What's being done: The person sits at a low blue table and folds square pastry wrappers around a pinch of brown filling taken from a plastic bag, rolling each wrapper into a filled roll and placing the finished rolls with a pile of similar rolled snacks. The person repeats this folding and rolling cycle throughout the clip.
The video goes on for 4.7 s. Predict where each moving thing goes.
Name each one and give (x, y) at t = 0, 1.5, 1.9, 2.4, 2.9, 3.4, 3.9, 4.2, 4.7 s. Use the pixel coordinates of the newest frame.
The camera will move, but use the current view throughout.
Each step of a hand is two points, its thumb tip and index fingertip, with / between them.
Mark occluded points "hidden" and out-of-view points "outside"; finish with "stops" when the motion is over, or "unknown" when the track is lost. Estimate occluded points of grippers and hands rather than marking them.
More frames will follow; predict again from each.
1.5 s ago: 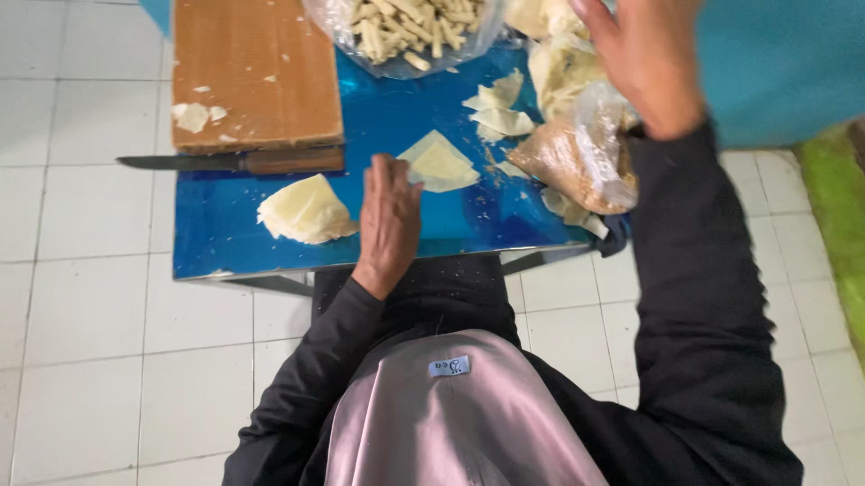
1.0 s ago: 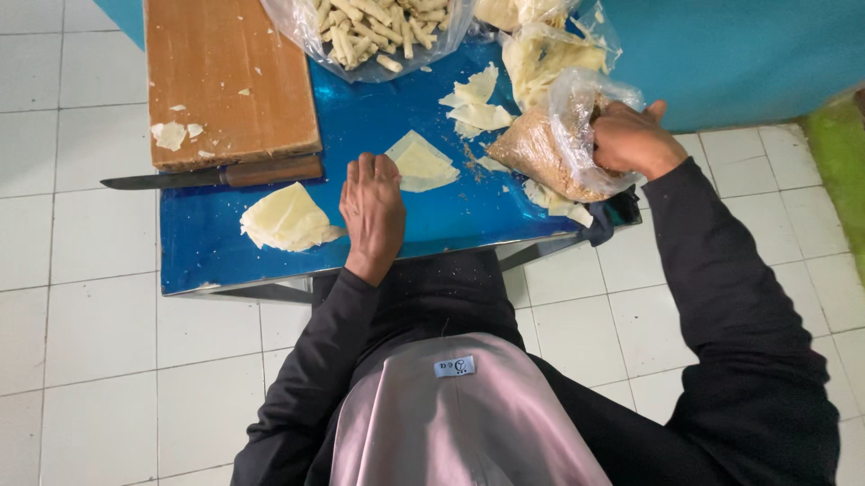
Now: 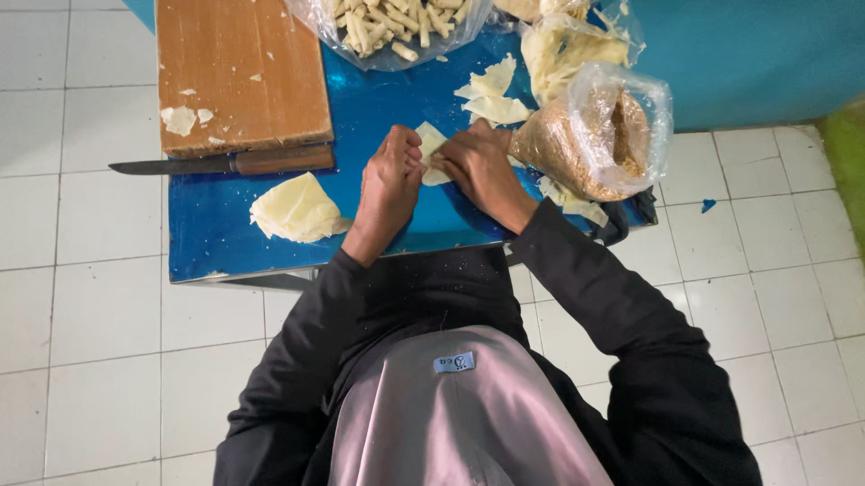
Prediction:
thin pale pastry wrapper: (431, 151) (435, 150) (436, 148) (433, 148) (432, 147) (435, 148) (429, 134) hidden hidden
left hand: (418, 164)/(415, 144) (433, 183)/(430, 165) (429, 161)/(428, 156) (427, 159)/(425, 154) (427, 151)/(424, 149) (429, 158)/(424, 147) (412, 160)/(402, 143) (411, 157)/(399, 135) (406, 151)/(403, 137)
right hand: (440, 165)/(438, 161) (451, 171)/(453, 160) (447, 166)/(446, 158) (440, 168)/(443, 157) (442, 165)/(444, 153) (459, 171)/(442, 148) (453, 143)/(424, 104) (441, 135)/(417, 100) unknown

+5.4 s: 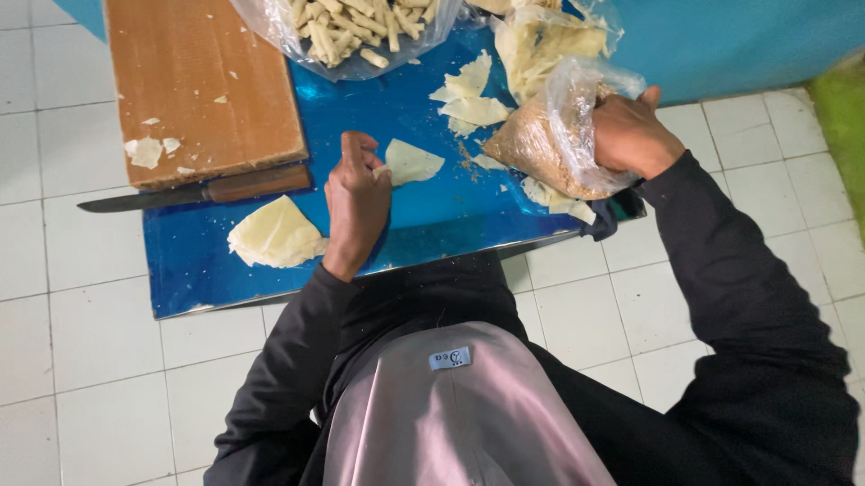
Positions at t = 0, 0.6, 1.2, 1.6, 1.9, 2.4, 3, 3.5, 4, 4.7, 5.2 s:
thin pale pastry wrapper: (411, 163) (411, 163) (417, 163) (415, 157) (413, 158) (413, 157) (410, 154) (407, 151) (407, 147) (399, 127) hidden
left hand: (384, 175)/(369, 144) (390, 166)/(373, 132) (409, 186)/(401, 144) (403, 170)/(397, 143) (403, 174)/(406, 159) (405, 160)/(402, 159) (409, 164)/(401, 158) (403, 156)/(395, 157) (398, 154)/(395, 149) (298, 189)/(306, 171) (220, 214)/(228, 205)
right hand: (594, 142)/(585, 136) (449, 143)/(457, 146) (473, 176)/(438, 158) (471, 200)/(438, 177) (438, 178)/(430, 154) (424, 156)/(428, 152) (417, 174)/(418, 160) (415, 160)/(418, 151) (430, 161)/(412, 145) (413, 136)/(391, 110) (327, 102)/(325, 80)

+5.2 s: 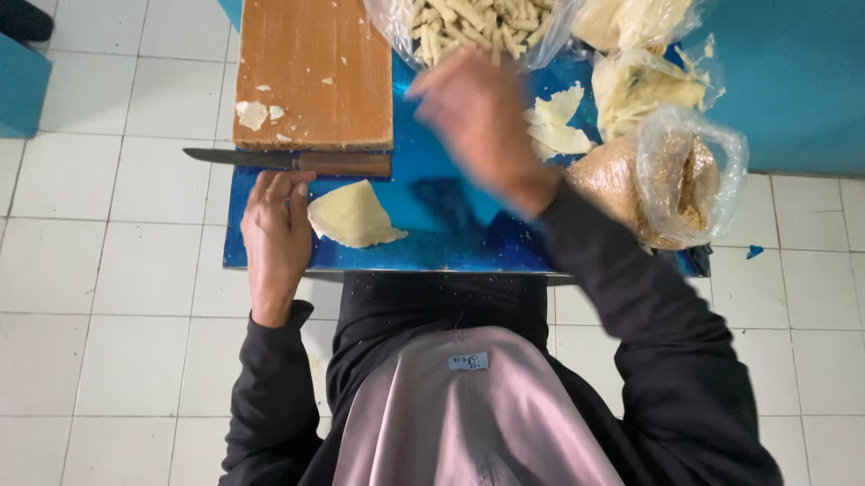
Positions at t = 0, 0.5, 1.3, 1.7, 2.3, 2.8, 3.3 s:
small stack of pastry wrappers: hidden (345, 185) (451, 170) (452, 178) (444, 178) (433, 186) (422, 173)
thin pale pastry wrapper: hidden hidden hidden hidden hidden (517, 124) (476, 177)
left hand: (298, 183)/(306, 176) (305, 196)/(305, 180) (448, 167)/(447, 168) (443, 175)/(440, 182) (442, 174)/(431, 182) (419, 178)/(416, 176) (403, 181)/(404, 160)
right hand: (423, 102)/(426, 82) (362, 187)/(368, 183) (473, 164)/(471, 166) (512, 149)/(509, 151) (473, 180)/(478, 161) (514, 137)/(513, 133) (487, 197)/(477, 180)

